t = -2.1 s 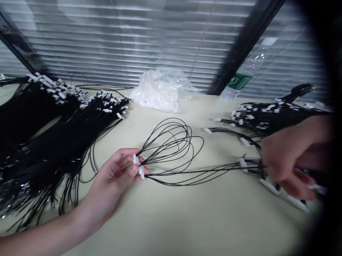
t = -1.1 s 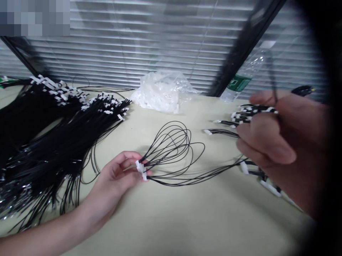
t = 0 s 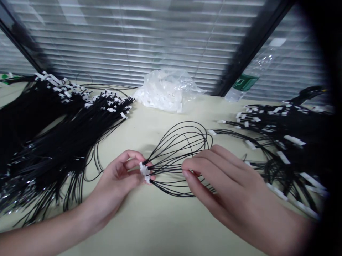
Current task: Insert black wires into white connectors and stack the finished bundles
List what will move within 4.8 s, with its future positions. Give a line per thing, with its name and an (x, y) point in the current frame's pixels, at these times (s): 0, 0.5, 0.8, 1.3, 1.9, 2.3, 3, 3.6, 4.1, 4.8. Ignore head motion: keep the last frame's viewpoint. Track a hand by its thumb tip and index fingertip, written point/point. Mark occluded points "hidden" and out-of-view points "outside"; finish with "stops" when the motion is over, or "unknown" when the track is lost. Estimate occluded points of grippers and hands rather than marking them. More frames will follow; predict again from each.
looped black wire bundle with white connectors: (175, 158) (176, 158) (176, 159) (175, 160) (181, 161) (182, 161) (178, 156) (173, 152) (172, 152) (174, 155)
left hand: (148, 173)/(144, 162) (149, 172)/(143, 162) (149, 173)/(144, 162) (152, 179)/(146, 165) (156, 187)/(149, 172) (155, 186)/(149, 173) (152, 175)/(143, 166) (148, 174)/(138, 163) (149, 174)/(140, 162) (152, 175)/(142, 165)
right hand: (193, 175)/(184, 175) (192, 178)/(182, 176) (190, 177)/(182, 177) (190, 187)/(173, 189) (178, 194)/(172, 196) (181, 194)/(171, 195) (198, 143)/(207, 135) (192, 194)/(182, 197) (193, 198)/(173, 191) (190, 183)/(180, 191)

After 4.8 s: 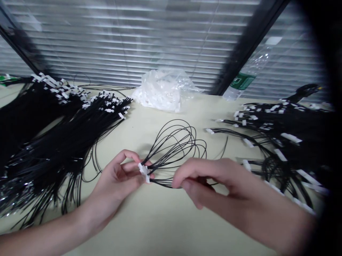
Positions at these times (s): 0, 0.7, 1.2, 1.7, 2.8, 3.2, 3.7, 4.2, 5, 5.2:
looped black wire bundle with white connectors: (171, 154) (174, 156) (172, 157) (172, 157) (171, 158) (170, 157) (171, 158) (172, 159) (165, 157) (171, 158)

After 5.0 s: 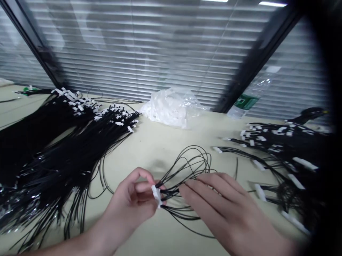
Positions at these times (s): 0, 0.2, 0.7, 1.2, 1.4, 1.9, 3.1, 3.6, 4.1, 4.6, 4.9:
looped black wire bundle with white connectors: (179, 179) (187, 181) (201, 183) (198, 186) (198, 185) (192, 182) (186, 199) (186, 197) (187, 197) (187, 194) (187, 192)
left hand: (163, 204)/(154, 189) (164, 203)/(154, 186) (165, 210)/(158, 189) (167, 215)/(160, 195) (167, 212)/(161, 194) (168, 209)/(165, 196) (167, 218)/(163, 201) (165, 218)/(163, 201) (167, 219)/(164, 202) (166, 217)/(163, 201) (166, 219)/(164, 198)
right hand: (205, 203)/(185, 197) (198, 207)/(188, 209) (196, 226)/(172, 209) (183, 214)/(173, 216) (180, 213)/(172, 215) (176, 212)/(172, 218) (188, 222)/(183, 231) (188, 226)/(182, 235) (187, 229)/(183, 239) (187, 228)/(181, 234) (188, 225)/(181, 232)

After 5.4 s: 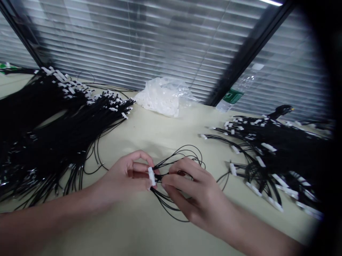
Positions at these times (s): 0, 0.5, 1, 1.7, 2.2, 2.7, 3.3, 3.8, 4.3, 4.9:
looped black wire bundle with white connectors: (172, 162) (174, 158) (173, 160) (173, 160) (175, 158) (175, 158) (176, 165) (174, 157) (171, 153) (174, 158)
left hand: (155, 182)/(153, 169) (157, 177)/(152, 168) (157, 179)/(156, 168) (156, 177)/(156, 166) (156, 174)/(157, 164) (157, 173)/(156, 159) (151, 165)/(152, 156) (145, 162)/(146, 151) (145, 160)/(145, 149) (145, 163)/(147, 152)
right hand: (170, 185)/(163, 188) (170, 181)/(163, 186) (167, 180)/(163, 187) (168, 177)/(160, 180) (168, 175)/(163, 180) (169, 177)/(162, 177) (192, 155)/(181, 136) (209, 134)/(207, 127) (182, 193)/(173, 198) (168, 191)/(168, 198)

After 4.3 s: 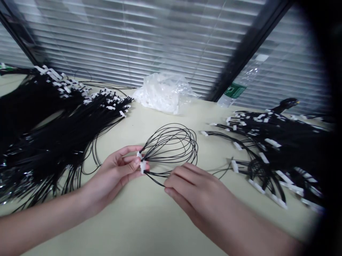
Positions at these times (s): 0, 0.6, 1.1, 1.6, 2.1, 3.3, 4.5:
looped black wire bundle with white connectors: (170, 152) (172, 157) (172, 154) (174, 160) (170, 171) (172, 165) (170, 154)
left hand: (142, 160)/(143, 148) (143, 163)/(145, 151) (141, 160)/(143, 149) (143, 163)/(145, 153) (148, 172)/(150, 160) (151, 176)/(154, 164) (143, 163)/(142, 153)
right hand: (181, 192)/(172, 198) (166, 191)/(167, 199) unknown

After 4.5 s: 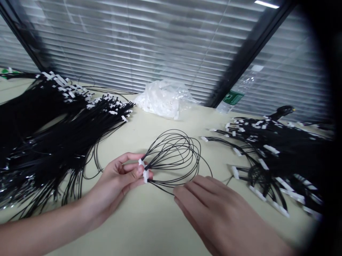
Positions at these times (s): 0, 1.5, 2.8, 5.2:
looped black wire bundle with white connectors: (172, 159) (173, 166) (174, 171) hidden
left hand: (145, 168)/(144, 158) (146, 169)/(144, 160) (151, 184)/(150, 174) (150, 161)/(155, 158)

